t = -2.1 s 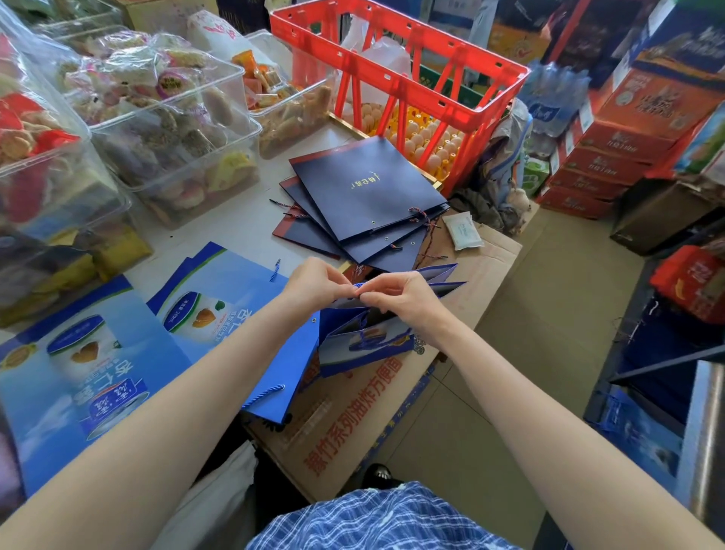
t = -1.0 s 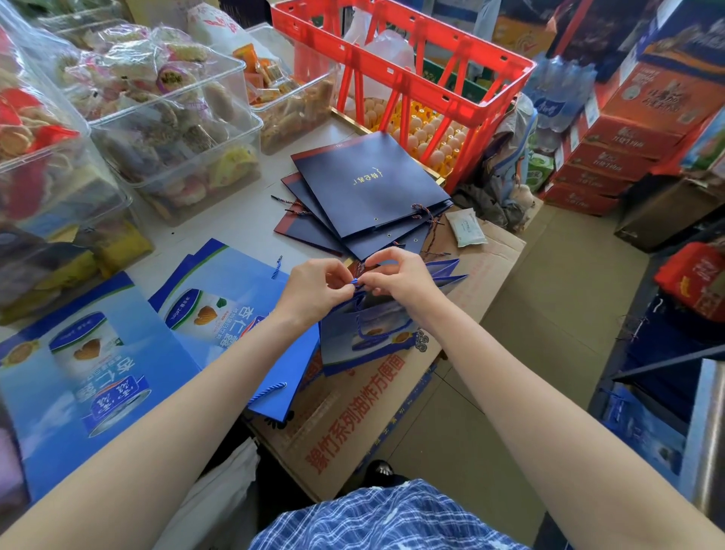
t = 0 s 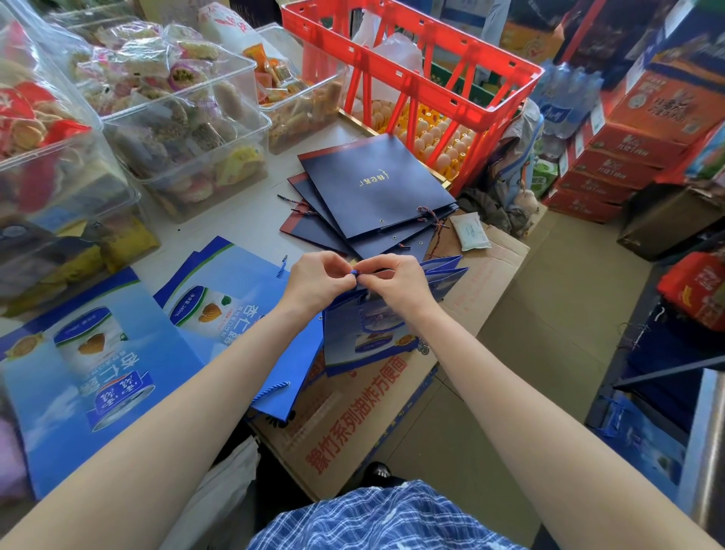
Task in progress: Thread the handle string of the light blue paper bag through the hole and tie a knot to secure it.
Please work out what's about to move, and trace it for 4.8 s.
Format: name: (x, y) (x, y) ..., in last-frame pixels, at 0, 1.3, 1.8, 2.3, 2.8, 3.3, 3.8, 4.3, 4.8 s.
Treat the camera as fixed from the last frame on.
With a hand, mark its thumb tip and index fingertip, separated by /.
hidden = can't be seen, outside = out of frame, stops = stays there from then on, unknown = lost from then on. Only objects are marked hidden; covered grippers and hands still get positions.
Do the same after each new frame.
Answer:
light blue paper bag with rope handles: (374, 323) (373, 320) (371, 321) (378, 339) (388, 353) (382, 350) (385, 352) (390, 351) (381, 355)
left hand: (355, 276)/(354, 274) (351, 280)/(338, 263) (356, 275)/(350, 269) (361, 298)/(379, 286) (380, 324)/(379, 314) (369, 320)/(360, 324) (371, 320)/(371, 324) (371, 317)/(370, 324) (382, 309)/(379, 321)
right hand: (358, 277)/(352, 269) (360, 273)/(362, 262) (351, 286)/(352, 269) (377, 284)/(370, 278) (375, 297)/(371, 290) (387, 309)/(379, 292) (385, 331)/(381, 305) (405, 333)/(376, 290) (395, 326)/(381, 311)

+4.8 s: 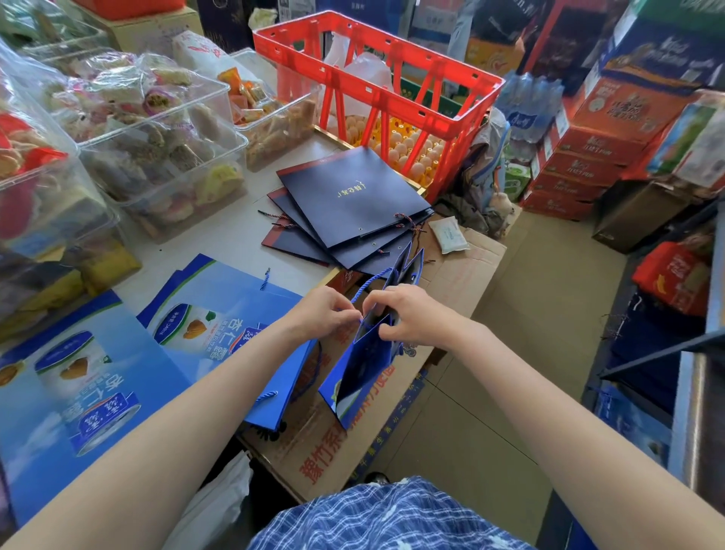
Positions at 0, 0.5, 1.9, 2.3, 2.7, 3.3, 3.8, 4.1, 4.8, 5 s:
light blue paper bag with rope handles: (364, 355) (361, 357) (364, 354) (376, 341) (370, 328) (351, 344) (352, 339) (358, 336) stops
left hand: (362, 310)/(359, 322) (352, 321)/(345, 338) (346, 322)/(351, 315) (347, 312)/(354, 316) (347, 299)/(358, 282) (365, 290)/(362, 291) (367, 283)/(365, 280) (373, 286)/(370, 279) (367, 276)/(362, 275) (365, 279)/(362, 279)
right hand: (374, 326)/(361, 313) (382, 332)/(362, 323) (370, 316)/(359, 285) (386, 291)/(374, 249) (377, 278)/(373, 279) (366, 298)/(364, 294) (371, 294)/(372, 290) (376, 281)/(382, 276) (369, 280)/(368, 274) (368, 282)/(365, 275)

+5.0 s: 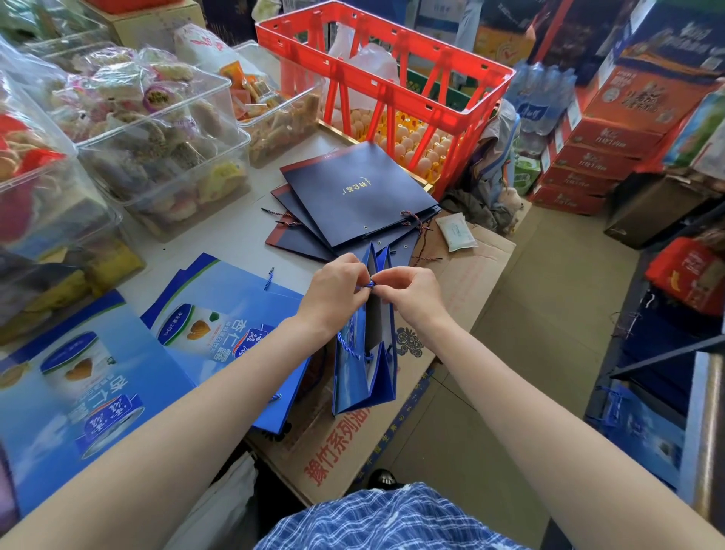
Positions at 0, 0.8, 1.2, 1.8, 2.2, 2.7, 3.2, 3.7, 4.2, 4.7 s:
light blue paper bag with rope handles: (365, 340) (368, 342) (364, 341) (369, 338) (390, 328) (385, 318) (378, 322) (378, 347) (374, 364) (370, 366)
left hand: (370, 283)/(366, 282) (374, 286)/(365, 271) (370, 285)/(365, 276) (353, 279)/(349, 285) (347, 266)/(357, 271) (329, 271)/(347, 277) (375, 289)/(377, 282) (372, 282)/(373, 262) (365, 295)/(359, 289) (349, 295)/(334, 258)
right hand: (372, 285)/(369, 277) (373, 281)/(368, 275) (363, 294)/(360, 278) (380, 283)/(373, 270) (383, 284)/(378, 262) (394, 277)/(397, 254) (384, 292)/(381, 247) (381, 305)/(379, 262) (376, 316)/(366, 274) (367, 321)/(357, 291)

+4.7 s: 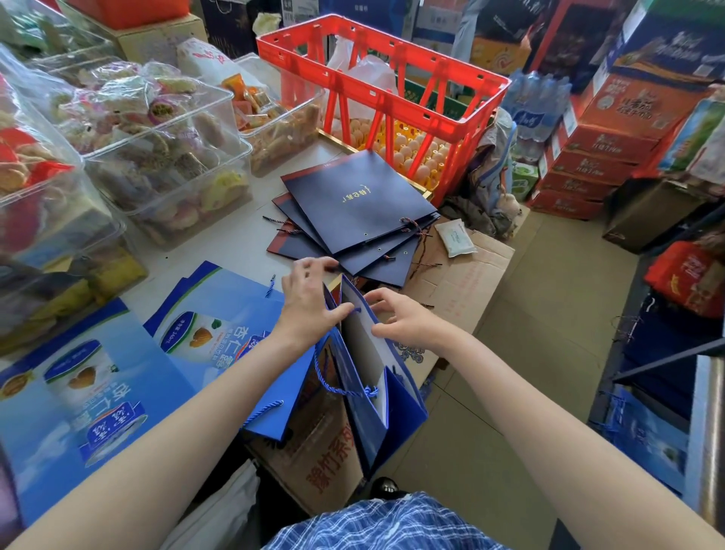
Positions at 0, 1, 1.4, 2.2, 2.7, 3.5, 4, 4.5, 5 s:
light blue paper bag with rope handles: (372, 372) (388, 352) (398, 323) (365, 222) (167, 375) (163, 351) (186, 344) (208, 347) (204, 346)
left hand: (350, 301)/(335, 264) (368, 279)/(376, 294) (397, 253)/(406, 245) (274, 190)/(333, 212) (132, 486)/(151, 474) (131, 392)/(129, 377) (231, 394)/(227, 354) (277, 405)/(248, 373) (248, 401)/(228, 370)
right hand: (368, 327)/(358, 297) (388, 310)/(406, 319) (426, 322)/(421, 310) (394, 229)/(360, 210) (219, 427)/(212, 433) (223, 331)/(260, 310) (261, 379)/(257, 376) (289, 395)/(291, 385) (289, 379)/(289, 343)

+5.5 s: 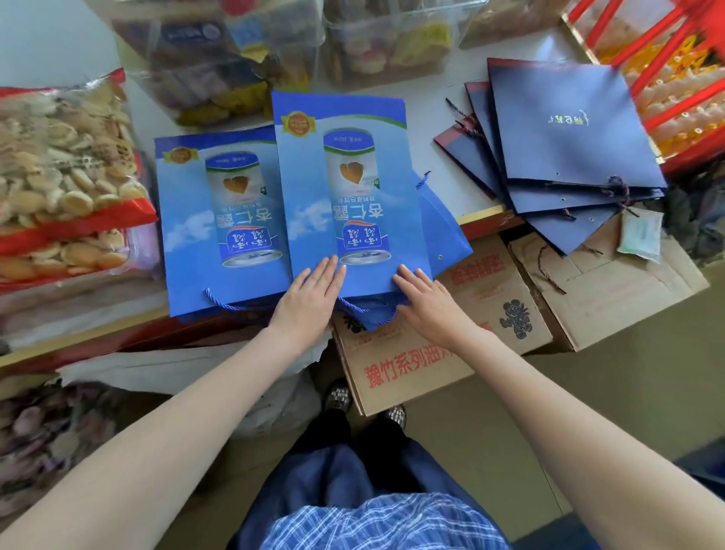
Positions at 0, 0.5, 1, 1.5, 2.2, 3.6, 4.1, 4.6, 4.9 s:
light blue paper bag with rope handles: (349, 193) (283, 227) (168, 240) (160, 203) (169, 214) (304, 206) stops
light blue paper bag with rope handles: (442, 232) (442, 232) (442, 232) (442, 232) (442, 232) (390, 223) (522, 200) (562, 211) (629, 271)
left hand: (322, 292)/(336, 264) (263, 268)/(288, 252) (242, 354)/(241, 287) (220, 334)/(212, 277) (206, 309)/(214, 264) (316, 284)/(323, 268) (480, 254)/(474, 232) (542, 273)/(538, 258) (668, 180)/(701, 80)
right hand: (398, 303)/(395, 270) (366, 265)/(342, 250) (280, 325)/(257, 280) (294, 282)/(290, 232) (314, 279)/(293, 254) (446, 242)/(462, 240) (605, 177)/(612, 176) (667, 179)/(673, 167) outside

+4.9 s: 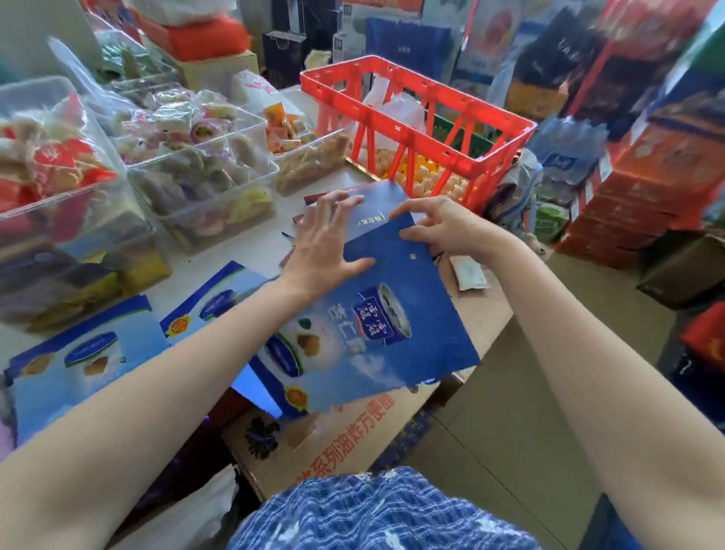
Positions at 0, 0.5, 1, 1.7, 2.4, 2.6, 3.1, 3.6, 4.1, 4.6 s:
light blue paper bag with rope handles: (362, 323) (368, 345) (320, 358) (273, 382) (295, 371) (303, 379) (351, 374) (343, 374) (344, 369) (337, 368)
left hand: (374, 258)/(360, 204) (348, 274)/(352, 246) (296, 289)/(315, 267) (241, 300)/(250, 277) (282, 298)/(273, 292) (313, 307)/(308, 308) (336, 298)/(331, 302) (335, 298)/(331, 300) (341, 302)/(339, 303) (328, 297)/(325, 301)
right hand: (399, 230)/(386, 219) (423, 300)/(433, 263) (425, 292)/(419, 285) (386, 274)/(375, 275) (352, 292)/(353, 301) (328, 311)/(338, 328) (341, 306)/(355, 315) (338, 305)/(350, 315) (338, 304)/(357, 314) (337, 301)/(351, 288)

